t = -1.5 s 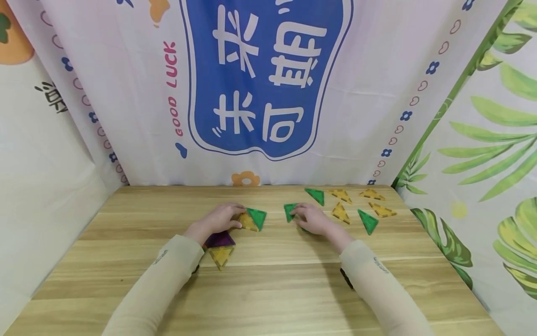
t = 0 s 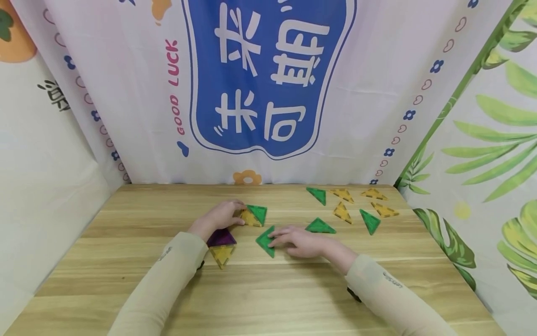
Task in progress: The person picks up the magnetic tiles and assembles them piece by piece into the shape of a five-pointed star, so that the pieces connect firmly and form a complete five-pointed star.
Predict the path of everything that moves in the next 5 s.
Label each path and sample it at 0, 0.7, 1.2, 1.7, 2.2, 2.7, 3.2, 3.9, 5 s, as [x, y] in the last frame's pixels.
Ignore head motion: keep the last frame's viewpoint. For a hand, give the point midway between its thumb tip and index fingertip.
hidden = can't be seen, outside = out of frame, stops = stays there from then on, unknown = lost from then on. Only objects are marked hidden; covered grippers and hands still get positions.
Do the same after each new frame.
green triangular magnetic tile: [266, 241] [267, 241] [267, 242] [262, 245] [260, 246] stops
green triangular magnetic tile: [319, 227] [316, 227] [317, 228] [313, 236] [305, 242] [298, 243] [283, 245] [271, 246] [270, 249]
left hand: [239, 215] [253, 223] [259, 240] [255, 243] stops
right hand: [270, 247] [308, 224] [313, 227] [309, 236] [300, 240] [291, 241] [274, 244] [263, 244] [308, 203]

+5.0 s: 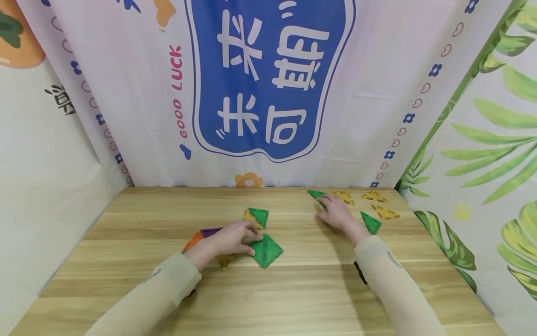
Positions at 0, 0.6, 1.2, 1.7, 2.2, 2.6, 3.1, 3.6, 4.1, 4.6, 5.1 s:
green triangular magnetic tile: [318, 195] [318, 197] [316, 201] [311, 207] [305, 215] [300, 221] [300, 222] [298, 225] [289, 226] stops
left hand: [252, 245] [247, 248] [247, 248] [247, 248] [247, 248] [247, 248] [247, 248] [247, 248] [247, 248] [248, 247] [269, 231]
right hand: [309, 205] [310, 203] [312, 206] [309, 212] [305, 220] [301, 228] [297, 222] [293, 221] [282, 222] [288, 215] [330, 211]

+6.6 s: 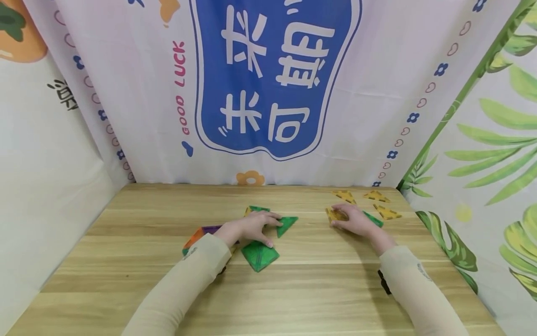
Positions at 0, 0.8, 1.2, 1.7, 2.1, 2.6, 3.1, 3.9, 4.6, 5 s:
yellow triangular magnetic tile: [334, 217] [326, 221] [319, 226] [318, 226] [314, 228] [301, 232] [293, 231] [294, 227] hidden hidden
yellow triangular magnetic tile: [346, 196] [346, 196] [346, 196] [346, 196] [346, 196] [346, 196] [346, 196] [343, 194] [340, 201] [336, 209]
right hand: [324, 214] [315, 222] [311, 226] [311, 222] [311, 224] [298, 226] [291, 226] [331, 204] [333, 208] [332, 218]

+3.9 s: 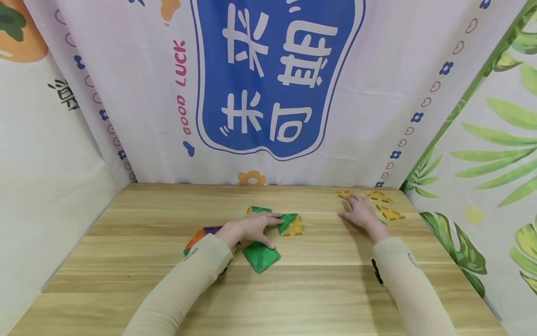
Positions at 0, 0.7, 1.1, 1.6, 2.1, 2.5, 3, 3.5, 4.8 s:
yellow triangular magnetic tile: [346, 195] [343, 202] [339, 210] [340, 214] [338, 216] [337, 222] [326, 235] [312, 245] [298, 248]
right hand: [333, 204] [335, 209] [334, 218] [333, 212] [330, 214] [328, 220] [316, 233] [303, 243] [353, 225]

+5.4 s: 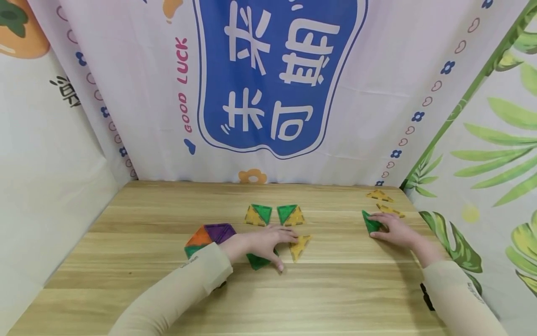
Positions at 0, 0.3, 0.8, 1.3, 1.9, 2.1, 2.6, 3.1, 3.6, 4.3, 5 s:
green triangular magnetic tile: [371, 222] [361, 227] [344, 236] [337, 240] [333, 244] [326, 246] [313, 250] [305, 249] stops
left hand: [285, 255] [281, 255] [281, 253] [283, 244] stops
right hand: [362, 225] [351, 229] [335, 239] [329, 235] [323, 238] [317, 241] [305, 245] [298, 243] [315, 228] [352, 203] [360, 201]

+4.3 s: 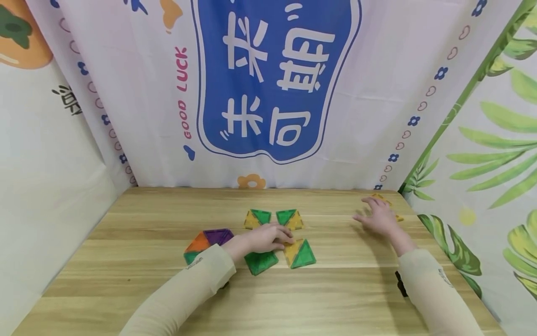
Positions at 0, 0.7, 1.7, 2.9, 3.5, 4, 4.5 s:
yellow triangular magnetic tile: [378, 199] [374, 200] [367, 202] [342, 212] [333, 218] [333, 220] [324, 224]
right hand: [351, 207] [359, 205] [351, 208] [332, 224] [327, 225] [324, 219] [315, 224]

